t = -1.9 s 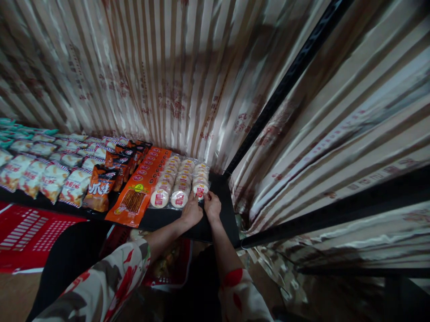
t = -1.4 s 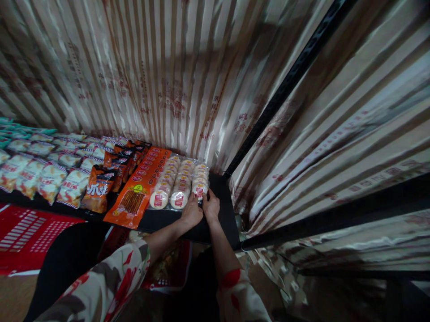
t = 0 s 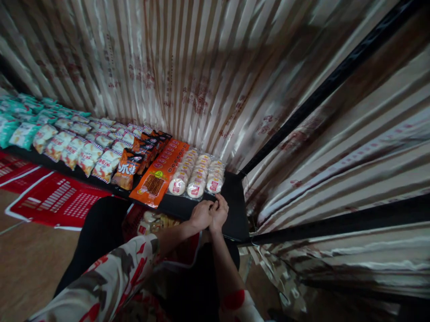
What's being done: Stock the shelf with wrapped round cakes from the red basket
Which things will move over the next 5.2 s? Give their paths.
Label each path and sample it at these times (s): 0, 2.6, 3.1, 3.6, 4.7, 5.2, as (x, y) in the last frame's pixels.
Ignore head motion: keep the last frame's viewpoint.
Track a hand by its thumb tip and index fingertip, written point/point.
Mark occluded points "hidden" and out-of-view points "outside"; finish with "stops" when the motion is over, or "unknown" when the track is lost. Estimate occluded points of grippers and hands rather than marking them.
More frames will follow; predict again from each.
wrapped round white cake with red label: hidden hidden (160, 224) (161, 235) (190, 224) (204, 218)
right hand: (217, 203)/(215, 195) (154, 233)/(151, 230) (160, 229)/(156, 230) (169, 228)/(166, 227) (198, 225)/(198, 221) (211, 218)/(211, 215)

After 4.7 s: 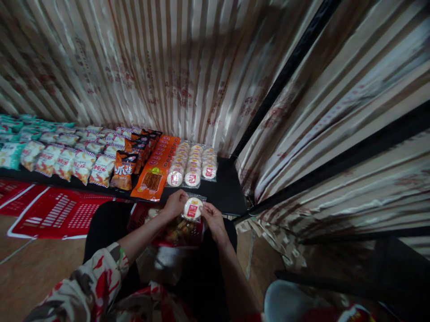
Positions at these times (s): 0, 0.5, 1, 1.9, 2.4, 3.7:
wrapped round white cake with red label: (193, 209) (205, 202) (210, 195) (211, 184) (211, 178) (210, 177)
left hand: (187, 198)/(187, 201) (194, 196)/(197, 194) (200, 200)/(203, 193) (204, 194)/(206, 186) (209, 192)/(210, 183) (209, 195)/(214, 186)
right hand: (200, 207)/(200, 205) (211, 200)/(211, 198) (216, 193)/(216, 192) (217, 184)/(216, 181) (217, 179)/(216, 177) (218, 180)/(220, 177)

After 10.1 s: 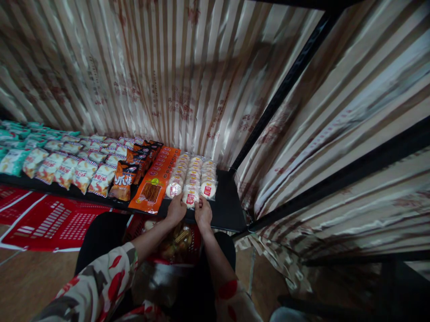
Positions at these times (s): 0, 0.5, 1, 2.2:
left hand: (182, 203)/(183, 194) (183, 204)/(185, 197) (185, 207)/(188, 199) (185, 213)/(190, 203)

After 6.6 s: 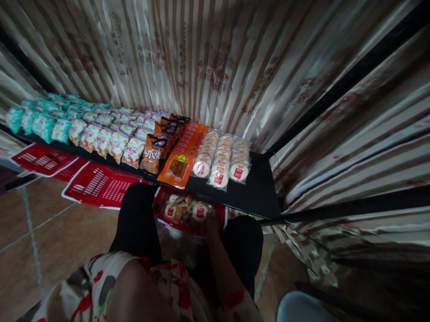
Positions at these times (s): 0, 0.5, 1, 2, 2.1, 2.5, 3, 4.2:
wrapped round white cake with red label: hidden hidden (205, 215) (237, 206) (238, 206) (245, 198) (247, 190) (241, 180)

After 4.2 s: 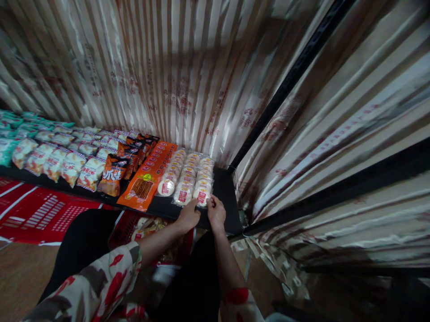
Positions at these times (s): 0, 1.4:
left hand: (197, 212)/(199, 201) (176, 236)/(183, 238)
right hand: (209, 200)/(209, 196) (184, 231)/(181, 224)

